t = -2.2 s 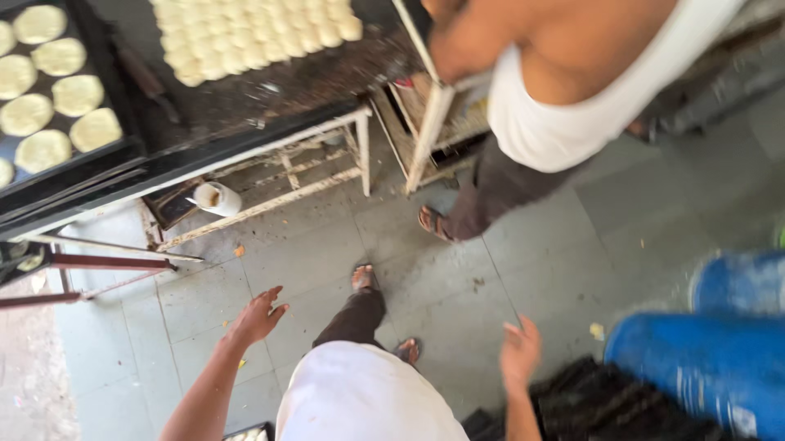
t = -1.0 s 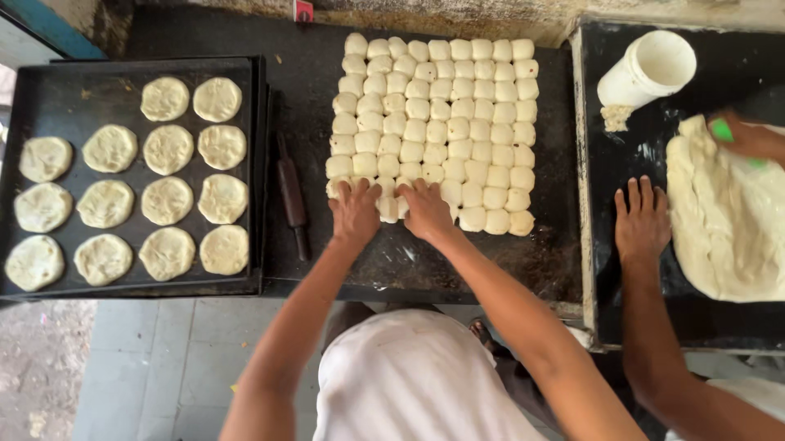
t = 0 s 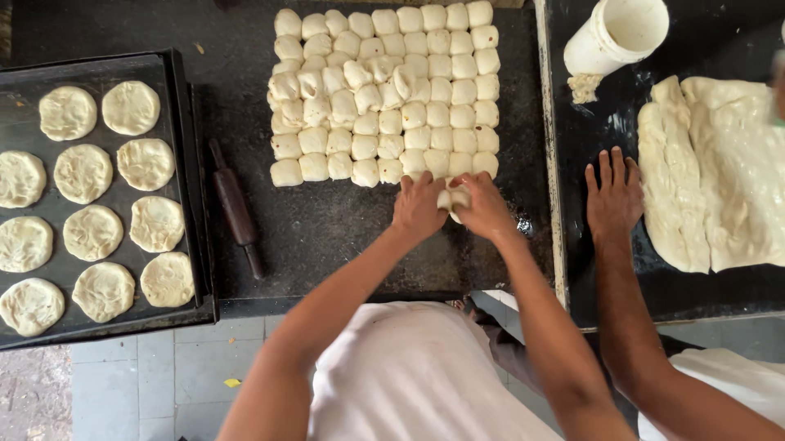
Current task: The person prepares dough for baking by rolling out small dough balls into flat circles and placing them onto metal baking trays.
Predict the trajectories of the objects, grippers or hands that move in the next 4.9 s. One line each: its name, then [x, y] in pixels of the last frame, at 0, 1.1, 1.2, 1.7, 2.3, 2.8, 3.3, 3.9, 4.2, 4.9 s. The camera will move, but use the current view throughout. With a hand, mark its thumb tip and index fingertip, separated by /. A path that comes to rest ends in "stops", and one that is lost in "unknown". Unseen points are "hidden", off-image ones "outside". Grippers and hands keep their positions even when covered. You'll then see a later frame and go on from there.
dark wooden rolling pin: [235, 208] [278, 248] [278, 244] [276, 242] [320, 227] [269, 241] [259, 247] [276, 241] [285, 238] [284, 230]
small bunch of dough balls: [454, 197] [377, 117] stops
piece of dough: hidden [356, 223] [351, 204] [344, 246] [343, 244] [334, 251] outside outside stops
piece of dough: hidden hidden hidden hidden hidden hidden hidden hidden [360, 172] [341, 199]
left hand: [441, 213]/[441, 185] [276, 272]/[257, 241] [276, 270]/[263, 238] [292, 261]/[265, 235] [323, 238]/[302, 212] [287, 257]/[259, 251] [299, 259]/[280, 243] [293, 253]/[284, 239] [292, 255]/[270, 236] [292, 247]/[262, 240]
right hand: [451, 211]/[452, 182] [356, 244]/[354, 215] [354, 215]/[347, 195] [309, 306]/[326, 253] [352, 196]/[350, 189] [325, 255]/[330, 247] outside [148, 176]/[160, 175] [366, 182]/[362, 161] [352, 215]/[327, 202]

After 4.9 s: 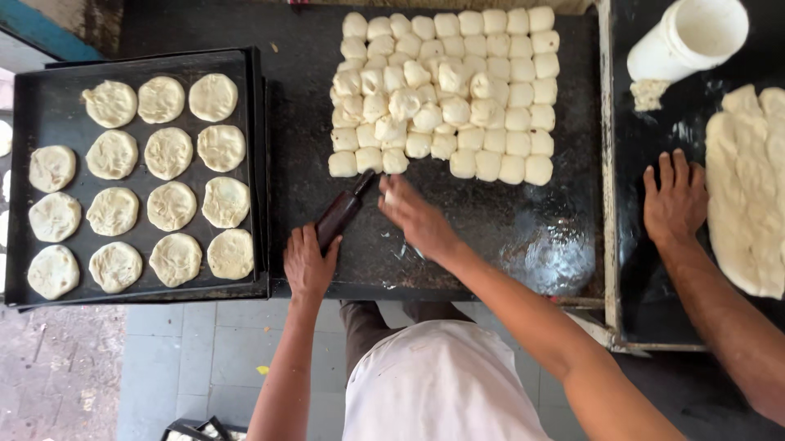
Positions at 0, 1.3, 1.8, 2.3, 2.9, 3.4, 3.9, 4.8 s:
dark wooden rolling pin: [336, 218] [334, 231] [331, 220] [335, 234] [340, 254] [345, 250] [341, 260] [331, 250]
black baking tray with dough rounds: [137, 178] [137, 178] [137, 178] [137, 178] [151, 195] outside outside outside
scratched black baking tray: hidden hidden hidden hidden hidden [211, 163] [211, 163] [137, 209]
piece of dough: [110, 103] [110, 103] [110, 103] [110, 103] [122, 116] outside outside outside
piece of dough: [390, 194] [381, 228] [140, 190] outside [47, 144] outside outside outside
left hand: [338, 237]/[312, 227] [339, 246]/[317, 231] [337, 239]/[318, 219] [346, 243]/[341, 223] [206, 280]/[175, 312] outside outside [124, 294]/[89, 297]
right hand: [397, 211]/[376, 197] [392, 217]/[401, 193] [157, 163]/[177, 176] [116, 123]/[104, 119] [349, 264]/[353, 228] [355, 258]/[353, 223] [344, 275]/[353, 233] [336, 264]/[344, 223]

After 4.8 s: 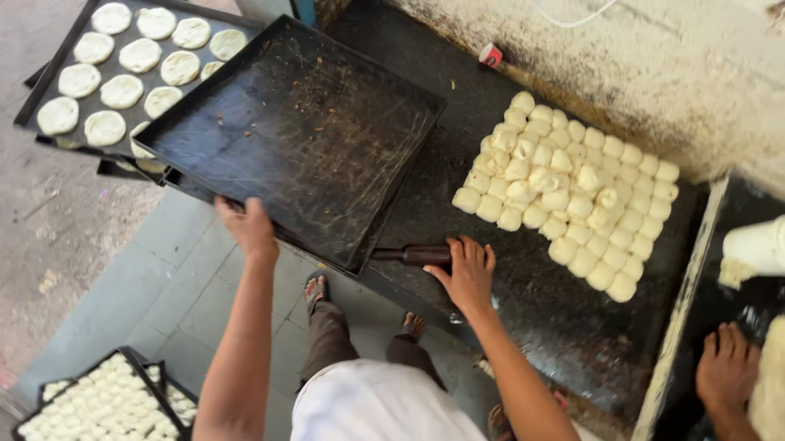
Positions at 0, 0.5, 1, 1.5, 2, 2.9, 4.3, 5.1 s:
dark wooden rolling pin: [428, 255] [464, 277] [170, 403] [492, 282] [497, 246] [449, 230] [477, 274] [434, 234]
scratched black baking tray: [292, 141] [119, 320] outside [229, 164] [309, 123] stops
piece of dough: hidden hidden hidden hidden [535, 200] hidden [495, 252] [341, 202]
left hand: [253, 201]/[223, 189] [24, 427]/outside outside [124, 251]/[80, 236] [287, 157]/[253, 136] [445, 248]/[437, 218] [461, 281]/[461, 251] [421, 247]/[418, 229]
right hand: [426, 268]/[451, 239] [462, 297]/[469, 279] [163, 423]/[187, 420] [480, 304]/[501, 289] [498, 261]/[518, 236] [511, 245]/[509, 231] [516, 266]/[520, 252] [353, 215]/[352, 215]

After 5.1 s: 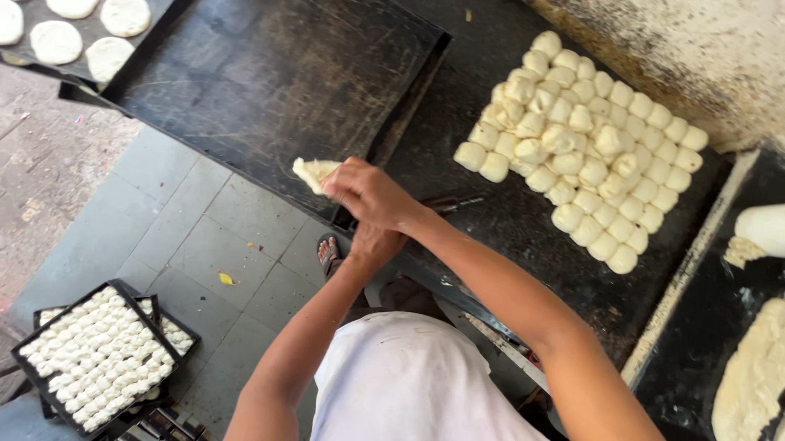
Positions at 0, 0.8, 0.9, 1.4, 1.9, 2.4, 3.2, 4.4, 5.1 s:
dark wooden rolling pin: [423, 209] [433, 210] [428, 206] [431, 199] [447, 201] [487, 210] [424, 209] [454, 201] [488, 228]
piece of dough: [494, 167] [503, 166] [506, 186] [493, 189] [478, 231] [471, 235] [368, 157] [351, 135] [351, 135]
piece of dough: [470, 156] [470, 156] [470, 156] [470, 156] [470, 156] [470, 156] [470, 156] [482, 203] [483, 224]
left hand: [408, 222]/[406, 203] [416, 226]/[410, 198] [416, 223]/[406, 197] [424, 218]/[409, 194] [443, 218]/[425, 196] [484, 215]/[465, 182] [423, 227]/[417, 200] [438, 217]/[433, 188] [476, 241]/[462, 207]
right hand: [327, 193]/[328, 191] [507, 171]/[507, 156] [509, 201]/[508, 179] [496, 202]/[491, 190] [449, 256]/[472, 225] [524, 191]/[522, 185] [385, 146]/[380, 152] [494, 222]/[483, 205] [528, 211]/[526, 202]

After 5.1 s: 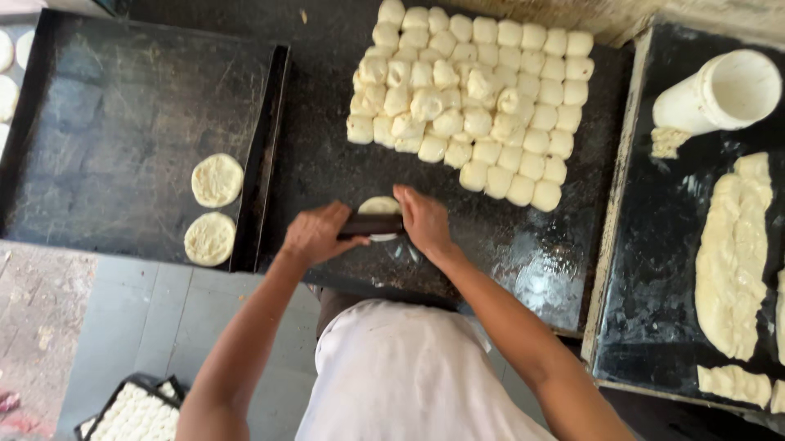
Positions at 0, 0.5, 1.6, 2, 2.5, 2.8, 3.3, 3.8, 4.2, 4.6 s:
dark wooden rolling pin: [370, 224] [362, 234] [325, 208] [334, 197] [339, 198] [348, 187] [380, 199] [320, 193] [309, 203] [322, 200]
piece of dough: [381, 217] [381, 211] [227, 125] stops
piece of dough: hidden hidden [461, 181] [406, 214] [377, 217] [386, 212] [383, 224] [372, 225] [225, 58] [234, 72]
left hand: [366, 240]/[342, 212] [349, 250]/[341, 220] [322, 225]/[302, 210] [333, 218]/[310, 199] [339, 215]/[315, 195] [349, 209]/[323, 190] [369, 197]/[348, 167] [321, 213]/[297, 194] [312, 220]/[297, 192] [314, 225]/[297, 200]
right hand: [398, 193]/[396, 184] [403, 214]/[408, 195] [416, 182]/[434, 164] [403, 237]/[406, 212] [379, 239]/[373, 194] [360, 245]/[367, 210] [400, 166]/[403, 164] [344, 204]/[347, 200] [215, 63]/[221, 76] [409, 175]/[427, 160]

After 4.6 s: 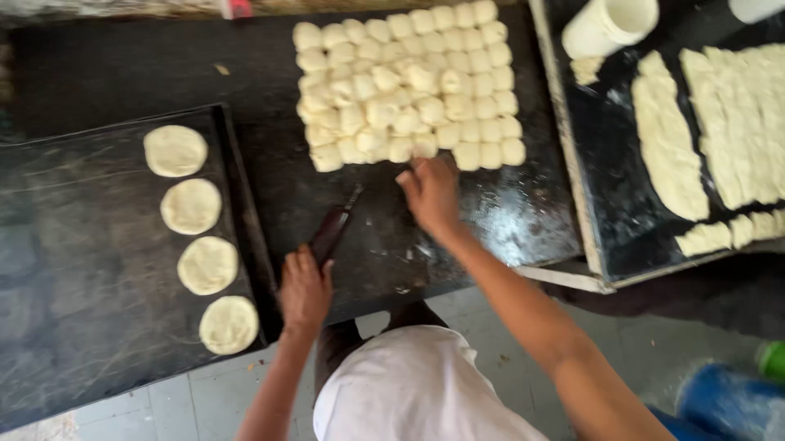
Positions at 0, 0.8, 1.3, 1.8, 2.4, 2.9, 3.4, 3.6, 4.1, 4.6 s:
dark wooden rolling pin: [328, 234] [328, 234] [346, 226] [377, 206] [356, 224] [340, 237] [341, 239] [341, 237] [342, 234] [337, 219]
piece of dough: hidden [378, 197] [388, 227] [387, 228] [358, 262] [173, 324] stops
piece of dough: hidden [497, 155] [497, 155] [497, 155] [497, 155] [497, 155] [505, 145] [461, 157] [390, 176] [392, 221]
left hand: [330, 261]/[303, 244] [334, 257]/[304, 247] [355, 242]/[325, 236] [374, 216]/[343, 200] [345, 262]/[320, 256] [345, 265]/[318, 250] [347, 259]/[318, 248] [348, 259]/[318, 253] [349, 253]/[318, 248] [351, 231]/[318, 229]
right hand: [403, 179]/[413, 158] [382, 212]/[368, 199] [382, 256]/[378, 237] [386, 170]/[384, 167] [328, 266]/[331, 262] [190, 315]/[168, 316] [482, 150]/[490, 117] [471, 174]/[461, 152] [402, 199]/[391, 189] [383, 260]/[378, 222]

